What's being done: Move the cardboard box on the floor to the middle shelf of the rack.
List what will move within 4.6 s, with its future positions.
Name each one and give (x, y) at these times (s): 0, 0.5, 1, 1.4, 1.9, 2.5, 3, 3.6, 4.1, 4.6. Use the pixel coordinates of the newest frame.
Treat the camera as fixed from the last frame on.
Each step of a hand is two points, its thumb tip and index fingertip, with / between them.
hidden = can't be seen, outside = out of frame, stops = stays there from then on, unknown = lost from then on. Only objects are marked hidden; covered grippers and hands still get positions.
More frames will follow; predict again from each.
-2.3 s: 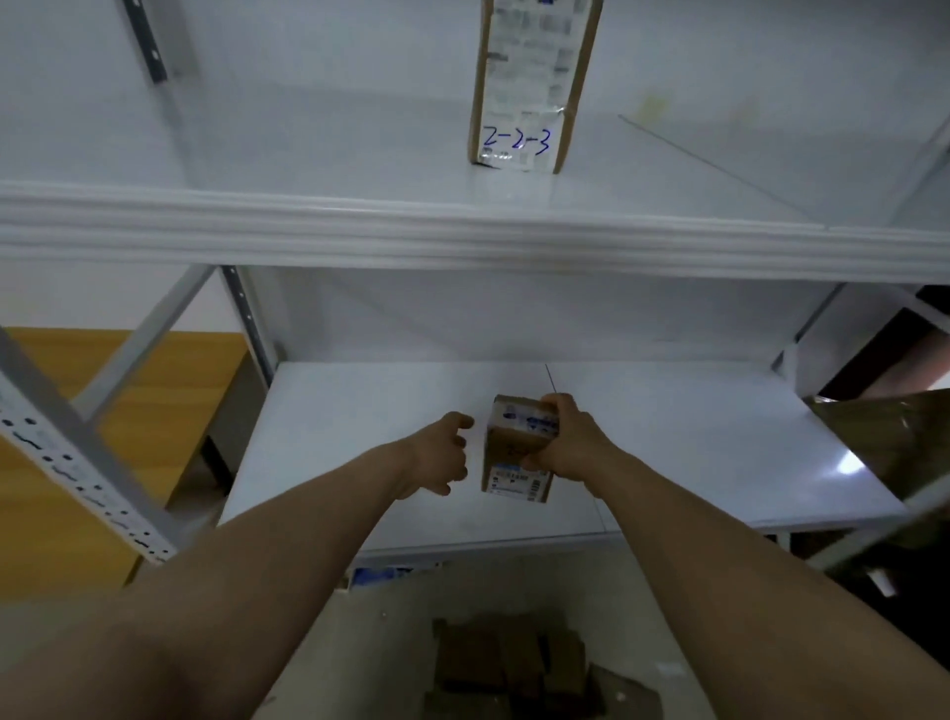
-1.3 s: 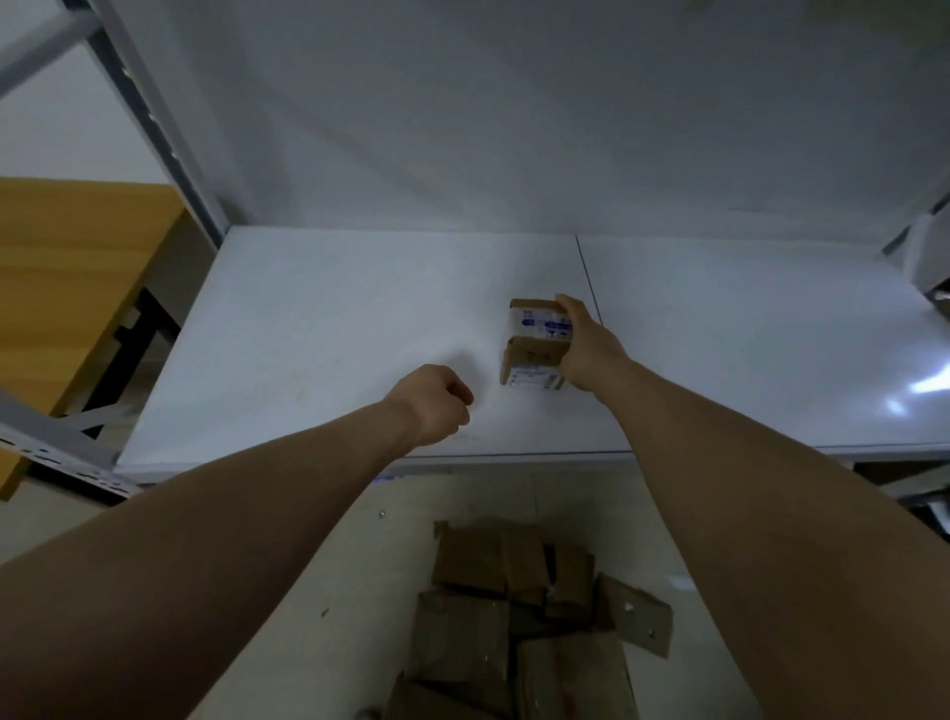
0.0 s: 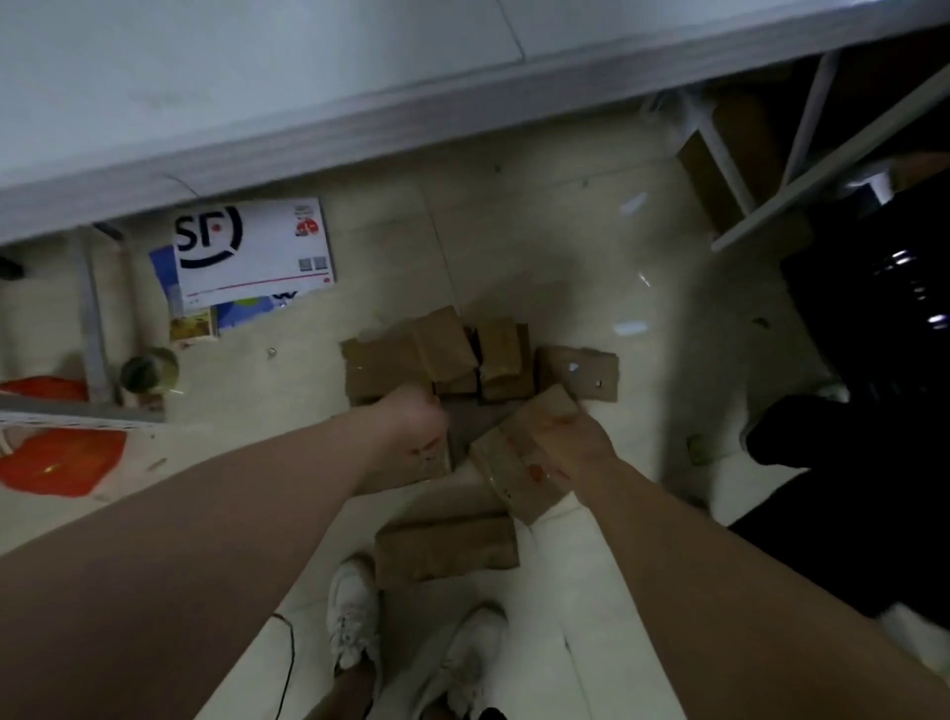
square flat cardboard box marked 2-2-5: (527, 454) (537, 452) (564, 430) (892, 182) hidden hidden hidden hidden hidden hidden
left hand: (436, 427)/(440, 441) (509, 435)/(487, 442) (500, 391)/(507, 412) unknown
right hand: (539, 426)/(540, 431) (566, 415)/(589, 417) (636, 338)/(638, 376) unknown

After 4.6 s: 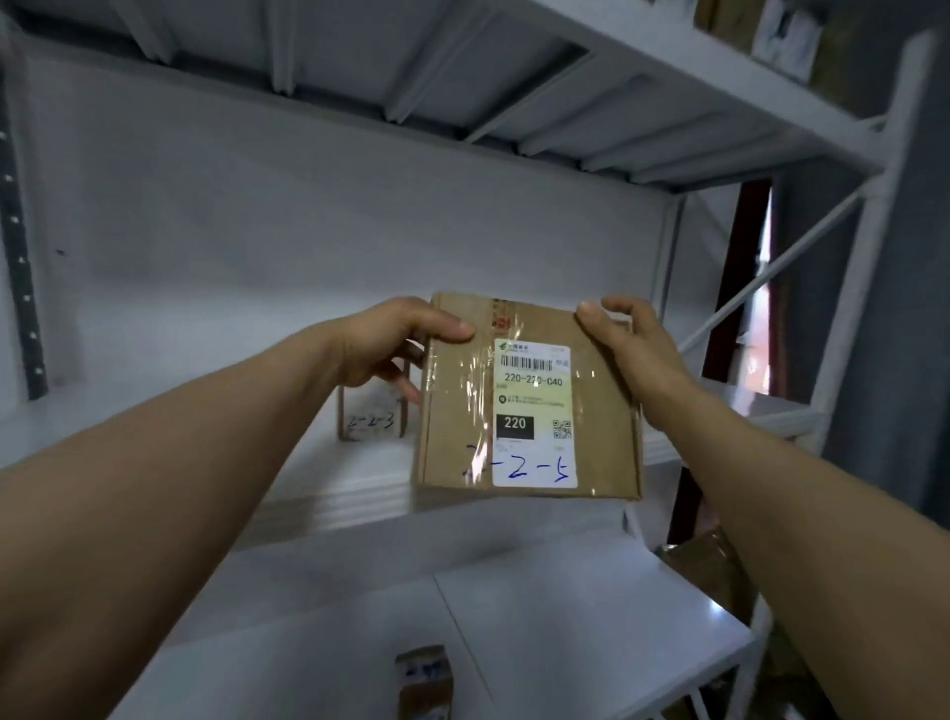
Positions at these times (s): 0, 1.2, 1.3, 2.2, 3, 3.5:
square flat cardboard box marked 2-2-5: (530, 398) (563, 322) (567, 329) (580, 368) stops
left hand: (469, 336)/(471, 345) (516, 342)/(496, 332) (523, 347)/(514, 348) (540, 427)/(519, 380) (560, 417)/(551, 428) (610, 655)/(588, 674)
right hand: (579, 305)/(594, 299) (619, 325)/(627, 311) (616, 334)/(621, 327) (611, 400)/(631, 379) (623, 419)/(627, 408) (634, 628)/(642, 652)

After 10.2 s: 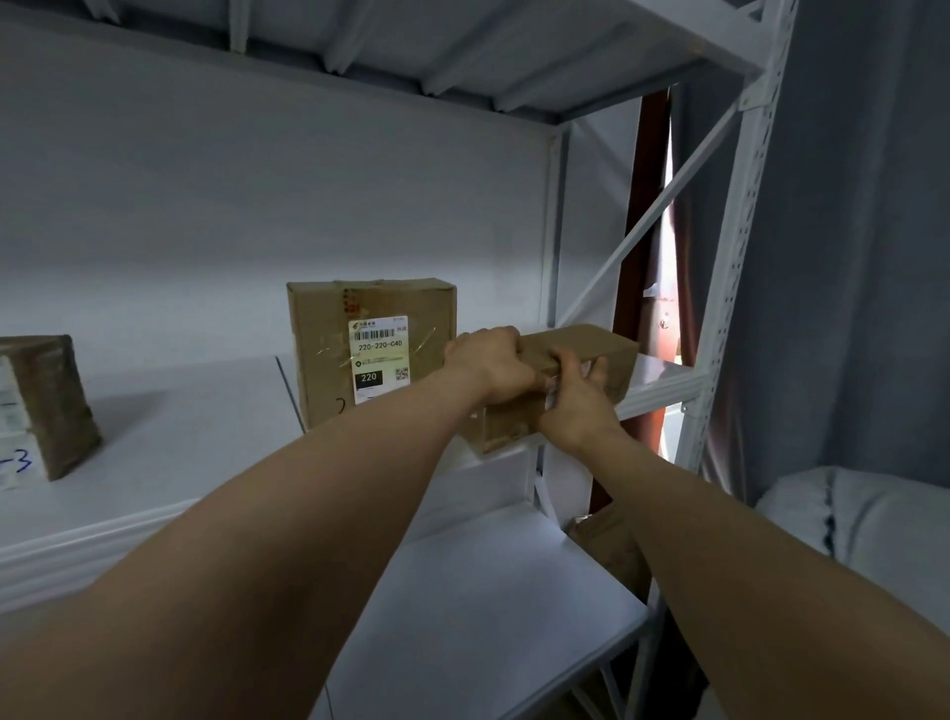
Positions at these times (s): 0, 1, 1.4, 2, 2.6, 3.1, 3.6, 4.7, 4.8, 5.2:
long narrow cardboard box marked 2-2-6: (552, 383) (566, 362) (538, 358) stops
left hand: (553, 380)/(522, 352) (454, 336)/(461, 281) (436, 329)/(437, 275) (411, 378)/(425, 362) outside outside outside outside outside outside
right hand: (541, 415)/(551, 349) (500, 363)/(535, 333) (480, 364)/(500, 327) (467, 361)/(477, 376) outside outside outside outside outside outside

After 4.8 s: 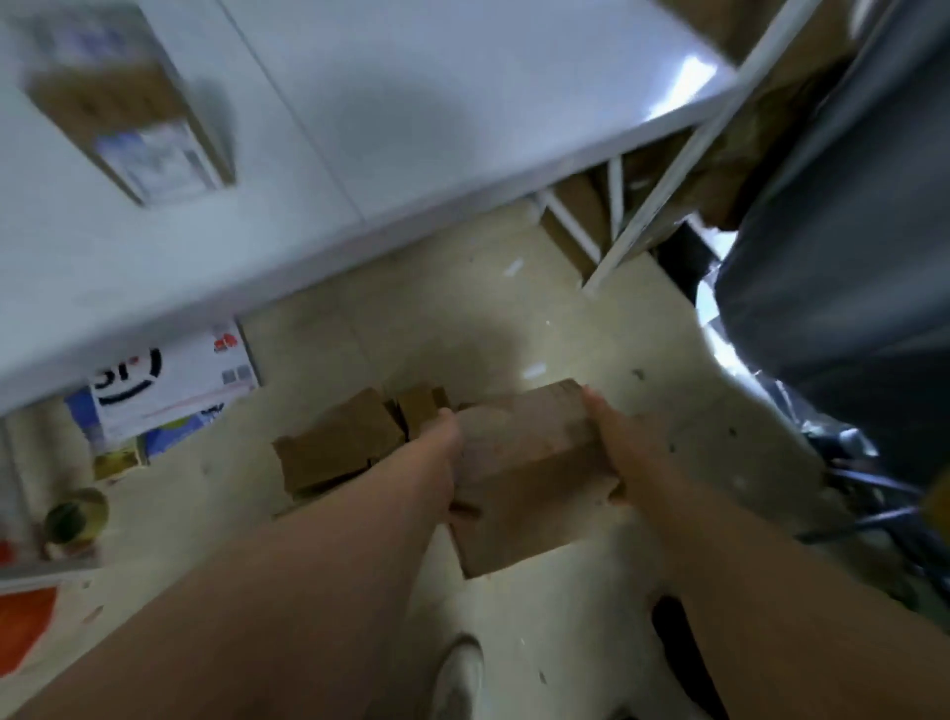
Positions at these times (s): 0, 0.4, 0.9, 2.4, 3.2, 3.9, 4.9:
left hand: (455, 408)/(465, 450) (446, 62)/(496, 248) unknown
right hand: (585, 377)/(618, 418) outside unknown

